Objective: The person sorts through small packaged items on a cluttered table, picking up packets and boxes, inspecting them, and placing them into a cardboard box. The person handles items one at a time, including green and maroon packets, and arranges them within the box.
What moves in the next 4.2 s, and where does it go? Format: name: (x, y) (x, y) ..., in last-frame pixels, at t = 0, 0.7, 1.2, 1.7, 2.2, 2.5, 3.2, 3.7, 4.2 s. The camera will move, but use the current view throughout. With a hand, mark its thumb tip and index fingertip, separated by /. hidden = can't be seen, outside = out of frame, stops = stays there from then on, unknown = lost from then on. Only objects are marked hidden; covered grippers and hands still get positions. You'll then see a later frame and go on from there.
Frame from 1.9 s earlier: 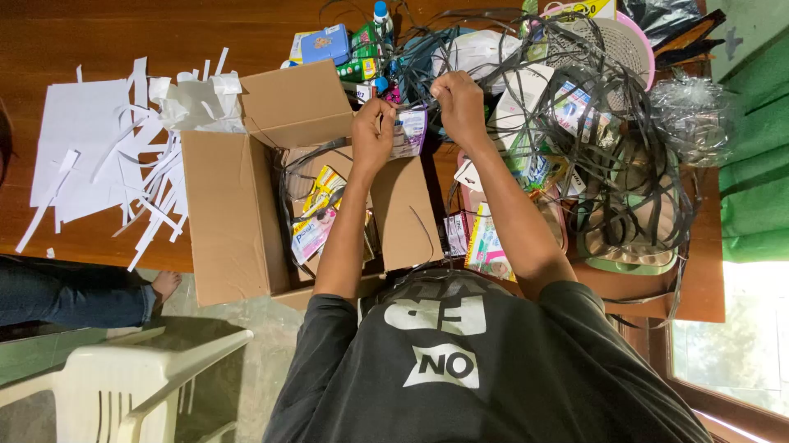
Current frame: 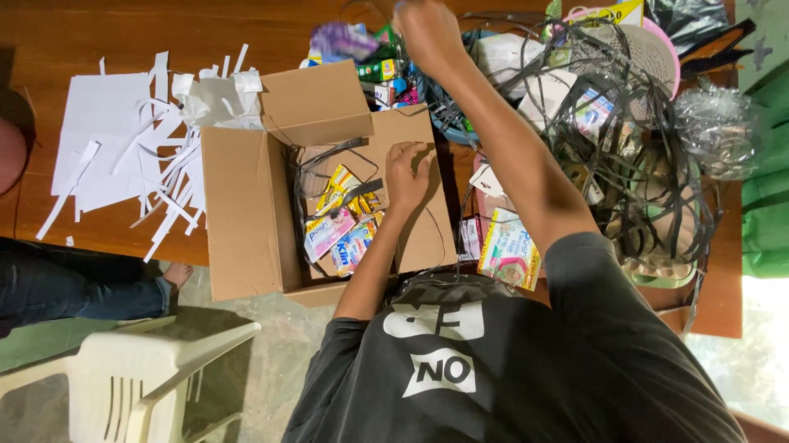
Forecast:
green Klin detergent packets: hidden (489, 129) (489, 129) (489, 129) (475, 121) (482, 104) (466, 143) (482, 150) (479, 150)
maroon packets: (344, 43) (383, 92) stops
tangled black plastic string: (579, 129) (602, 128) (613, 139) (626, 152) (641, 166) stops
left hand: (426, 157)/(423, 146) (442, 100)/(441, 87) (416, 94)/(412, 97) (439, 127)/(425, 91) (440, 146)/(440, 134) (441, 138)/(441, 127) (467, 160)/(467, 119) (479, 171)/(475, 123) (467, 164)/(469, 122)
right hand: (409, 28)/(410, 32) (498, 68)/(510, 67) unknown

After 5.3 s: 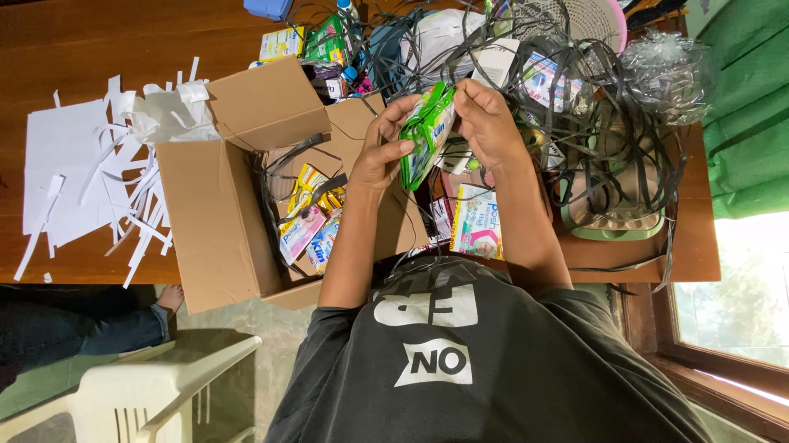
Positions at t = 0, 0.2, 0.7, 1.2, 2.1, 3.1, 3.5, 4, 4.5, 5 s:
green Klin detergent packets: (427, 133) (426, 135) (426, 125) (449, 138) (438, 127) (407, 154) (334, 139) (331, 137) (353, 145) (373, 142)
tangled black plastic string: (586, 121) (586, 121) (586, 121) (586, 121) (586, 121) (586, 121) (557, 127) (547, 133) (558, 118) (565, 119)
left hand: (410, 145)/(422, 100) (410, 144)/(421, 99) (416, 143)/(415, 87) (427, 127)/(440, 125) (427, 119)/(438, 120) (400, 150)/(405, 144) (324, 140)/(322, 132) (316, 137)/(315, 129) (339, 136)/(342, 129) (373, 135)/(372, 132)
right hand: (458, 93)/(455, 103) (458, 93)/(450, 97) (454, 95)/(440, 89) (440, 94)/(442, 98) (467, 123)/(455, 100) (431, 134)/(419, 124) (468, 135)/(463, 130) (417, 209)/(421, 208) (662, 32)/(652, 73) unknown

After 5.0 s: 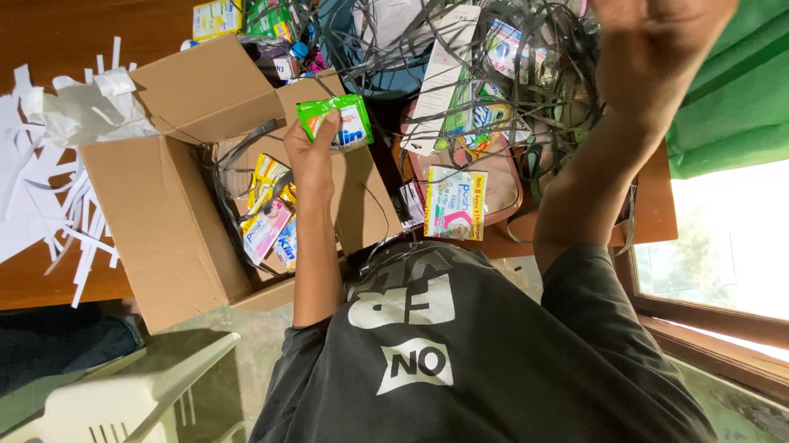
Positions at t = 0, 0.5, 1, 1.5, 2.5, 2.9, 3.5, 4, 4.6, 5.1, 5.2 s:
green Klin detergent packets: (337, 123) (363, 83) (293, 85) (245, 109) (144, 151) (331, 116) (339, 129) (285, 119) (290, 115) (288, 126) (289, 127)
tangled black plastic string: (537, 82) (562, 81) (526, 93) (525, 89) (499, 80) (503, 88) (513, 94) (513, 98) (501, 103) (515, 97) (512, 95)
left hand: (335, 115)/(334, 112) (387, 100)/(379, 85) (268, 98)/(285, 90) (208, 128)/(222, 116) (126, 160)/(129, 144) (366, 179)/(331, 109) (338, 115)/(335, 122) (284, 102)/(262, 103) (272, 104)/(258, 90) (265, 109)/(246, 94) (267, 110)/(250, 95)

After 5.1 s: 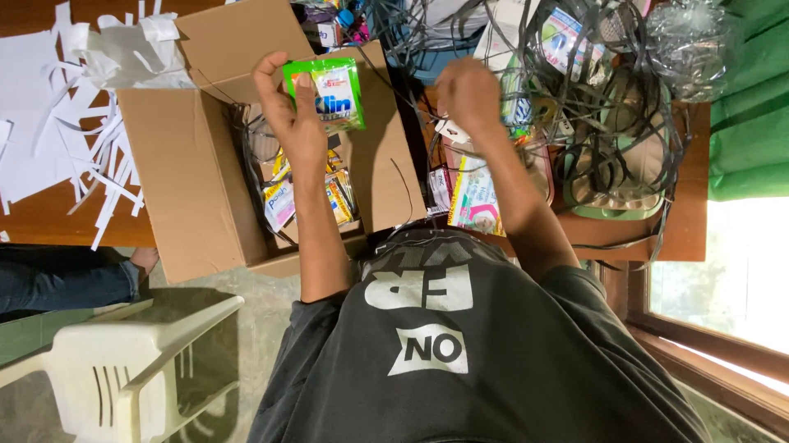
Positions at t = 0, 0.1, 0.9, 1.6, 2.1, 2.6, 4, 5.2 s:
green Klin detergent packets: (325, 95) (327, 96) (355, 93) (386, 101) (406, 120) (410, 99) (359, 100) (358, 109)
left hand: (305, 74)/(287, 55) (307, 75)/(291, 57) (346, 84)/(323, 60) (349, 95)/(345, 55) (405, 111)/(408, 101) (417, 91)/(417, 91) (349, 78)/(350, 86) (341, 79)/(343, 86)
right hand: (448, 80)/(447, 84) (475, 48)/(470, 54) (432, 80)/(433, 55) (445, 104)/(442, 88) (454, 103)/(456, 88) (442, 112)/(443, 96) (572, 30)/(569, 28) (448, 110)/(452, 103)

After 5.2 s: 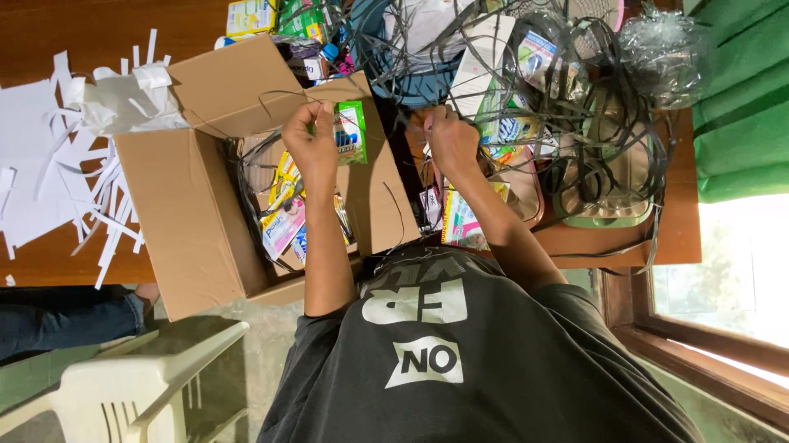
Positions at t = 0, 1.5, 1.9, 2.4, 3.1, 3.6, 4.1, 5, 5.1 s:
green Klin detergent packets: (345, 132) (327, 136) (358, 142) (363, 144) (375, 152) (308, 153) (298, 167) (380, 154) (359, 142)
tangled black plastic string: (542, 105) (546, 100) (539, 107) (556, 102) (551, 106) (560, 102) (570, 112) (551, 102) (552, 98)
left hand: (328, 105)/(330, 111) (318, 118)/(322, 124) (346, 112)/(341, 116) (362, 117)/(353, 109) (359, 115)/(370, 117) (278, 123)/(291, 123) (277, 129)/(285, 138) (366, 124)/(369, 115) (342, 123)/(344, 108)
right hand: (434, 127)/(437, 120) (601, 65)/(596, 81) (569, 57)/(564, 75) (491, 72)/(500, 57) (422, 147)/(447, 133) (490, 113)/(488, 123) (667, 109)/(663, 106) (405, 149)/(404, 132) (425, 123)/(427, 111)

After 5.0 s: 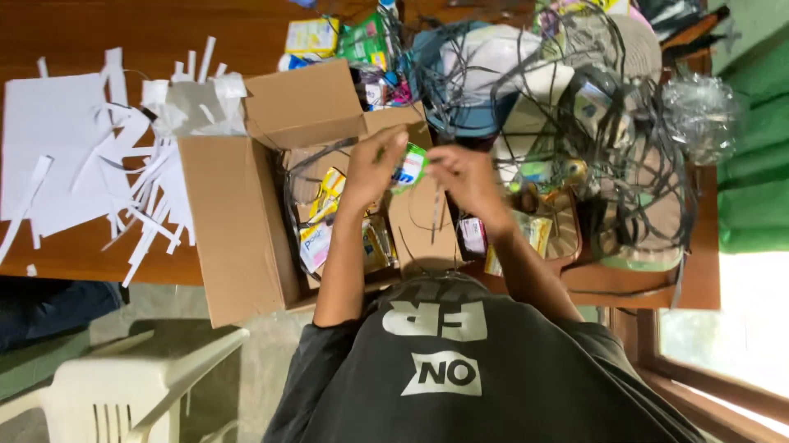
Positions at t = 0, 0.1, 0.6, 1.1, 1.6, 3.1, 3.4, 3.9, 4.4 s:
green Klin detergent packets: (408, 166) (388, 152) (393, 143) (410, 147) (427, 150) (422, 122) (406, 118) (388, 107) (396, 115)
tangled black plastic string: (579, 135) (580, 132) (594, 134) (589, 126) (586, 124) (592, 127) (595, 125) (592, 119) (589, 123)
left hand: (399, 136)/(401, 128) (375, 132)/(377, 119) (355, 147)/(359, 110) (394, 143)/(386, 109) (399, 148)/(411, 112) (386, 113)/(407, 84) (368, 94)/(378, 66) (340, 129)/(346, 98) (363, 69)/(363, 36)
right hand: (433, 164)/(433, 148) (454, 142)/(457, 130) (526, 105)/(526, 101) (477, 117)/(479, 113) (465, 129)/(468, 124) (466, 62)/(475, 56) (481, 36)/(487, 28) (491, 51)/(486, 50) (450, 39)/(448, 34)

